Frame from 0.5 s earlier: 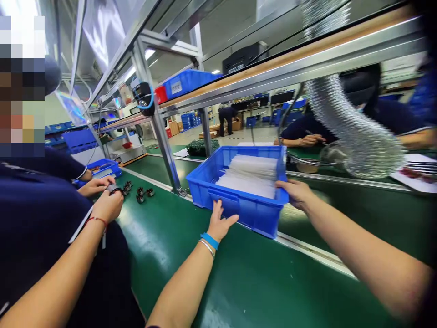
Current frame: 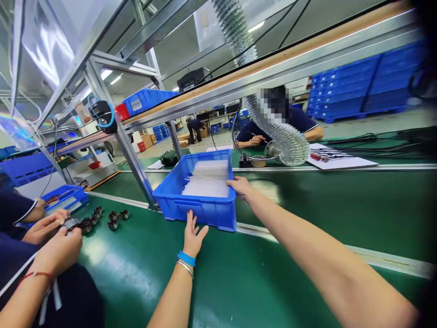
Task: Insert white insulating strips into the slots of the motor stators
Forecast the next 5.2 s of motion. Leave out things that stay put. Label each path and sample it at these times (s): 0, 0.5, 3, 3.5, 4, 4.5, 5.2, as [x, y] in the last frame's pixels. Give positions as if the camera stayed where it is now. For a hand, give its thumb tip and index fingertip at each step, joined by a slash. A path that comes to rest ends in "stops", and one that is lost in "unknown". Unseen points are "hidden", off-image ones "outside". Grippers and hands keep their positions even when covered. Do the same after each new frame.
bundle of white insulating strips: hidden hidden hidden [212, 179] [249, 155] [318, 283] [363, 323]
left hand: [206, 225]/[192, 209] [206, 218]/[194, 204] [211, 175]/[207, 173] [208, 178]/[204, 177] [237, 177]/[238, 168] [302, 293]/[304, 268] [282, 283]/[285, 264]

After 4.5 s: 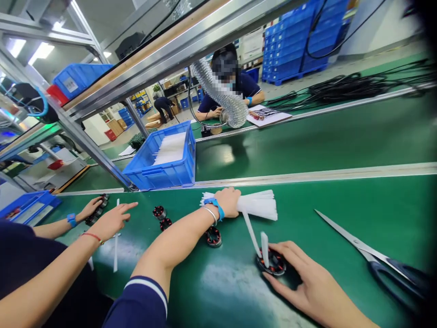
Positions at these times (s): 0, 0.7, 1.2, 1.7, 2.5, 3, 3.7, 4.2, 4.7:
motor stator with copper windings: [271, 262] [269, 261] [268, 261] [259, 263] [261, 271] [269, 270] [268, 275] [267, 281] [264, 286]
bundle of white insulating strips: [242, 204] [261, 215] stops
white insulating strip: hidden hidden hidden [352, 283] [326, 305] [312, 317] [317, 324] outside [329, 308]
left hand: [236, 213]/[238, 199] [217, 209]/[219, 198] [287, 285]/[266, 250] [264, 265]/[261, 248] [285, 302]/[267, 256] [273, 278]/[269, 254] [265, 273]/[269, 262] [266, 284]/[262, 276] [264, 290]/[266, 274]
right hand: [271, 271]/[267, 249] [264, 213]/[259, 207] [233, 217]/[238, 218] [305, 256]/[301, 264] [277, 272]/[283, 282] [274, 273]/[288, 276] [271, 275]/[283, 278] [270, 273]/[277, 284] [274, 262]/[274, 263]

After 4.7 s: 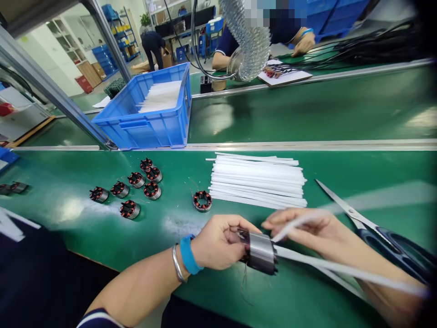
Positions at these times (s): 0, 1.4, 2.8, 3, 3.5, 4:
motor stator with copper windings: [259, 252] [251, 236] [261, 261] [262, 266] [270, 267] [257, 262]
white insulating strip: hidden [333, 268] [253, 221] [258, 221] [261, 217] [266, 220]
left hand: [255, 255]/[259, 239] [254, 237]/[257, 225] [256, 261]/[252, 254] [257, 268]/[255, 256] [255, 267]/[272, 248] [245, 262]/[265, 246]
right hand: [272, 228]/[268, 228] [288, 251]/[282, 256] [267, 257]/[276, 268] [266, 256]/[286, 275] [270, 253]/[292, 268] [270, 252]/[290, 269]

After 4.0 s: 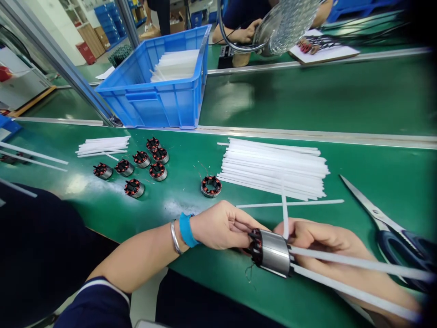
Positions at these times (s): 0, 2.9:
motor stator with copper windings: [272, 252] [266, 242]
left hand: [255, 250]/[279, 236] [245, 237]/[267, 225]

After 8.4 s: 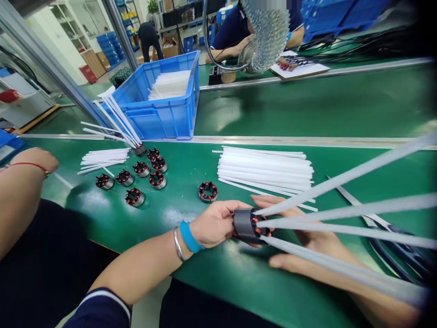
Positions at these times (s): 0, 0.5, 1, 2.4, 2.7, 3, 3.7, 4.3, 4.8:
motor stator with copper windings: [251, 226] [405, 168] [397, 175] stops
motor stator with copper windings: [208, 191] [208, 191] [207, 191] [246, 213] [247, 224] [248, 224] [241, 228] [238, 216] [248, 216]
white insulating strip: hidden hidden hidden [281, 223] [277, 226] [315, 276] [281, 236] [325, 254] hidden
white insulating strip: hidden hidden hidden hidden hidden hidden [228, 189] [321, 244] [327, 273]
left hand: [260, 226]/[259, 215] [236, 205]/[229, 183] [208, 202]/[210, 196] [252, 209]/[244, 200] [246, 219]/[243, 208] [240, 224]/[241, 212] [255, 231]/[246, 215] [251, 217]/[251, 204] [255, 214]/[254, 202]
right hand: [268, 252]/[258, 212] [364, 172]/[396, 179] unknown

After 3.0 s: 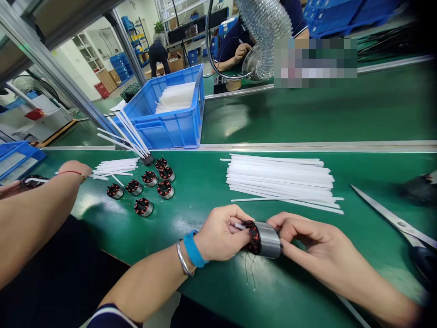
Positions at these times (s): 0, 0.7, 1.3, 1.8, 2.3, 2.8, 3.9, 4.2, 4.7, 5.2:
motor stator with copper windings: [263, 240] [258, 245] [254, 231] [263, 230] [262, 239] [276, 247] [258, 245] [257, 237] [264, 230] [265, 241]
white insulating strip: [348, 308] [302, 256] [359, 281] hidden hidden hidden hidden hidden hidden hidden
white insulating strip: hidden [239, 200] [351, 269] [364, 306] [342, 299] [342, 286] [334, 295] [350, 289] hidden hidden
white insulating strip: hidden hidden hidden hidden hidden hidden [237, 192] [259, 195] [293, 231] [245, 232]
left hand: [254, 239]/[254, 226] [271, 249]/[260, 230] [266, 232]/[266, 217] [269, 230]/[268, 215] [259, 242]/[257, 232] [266, 245]/[271, 239] [269, 248]/[262, 236] [272, 247]/[262, 229] [261, 237]/[270, 219] [258, 240]/[260, 230]
right hand: [270, 236]/[287, 251] [250, 206]/[246, 200] [298, 233]/[291, 235] [274, 228]/[277, 233] [265, 235]/[271, 241] [277, 236]/[298, 251] [244, 193]/[244, 198] [266, 203]/[267, 206] [280, 231]/[280, 235] [271, 238]/[274, 237]

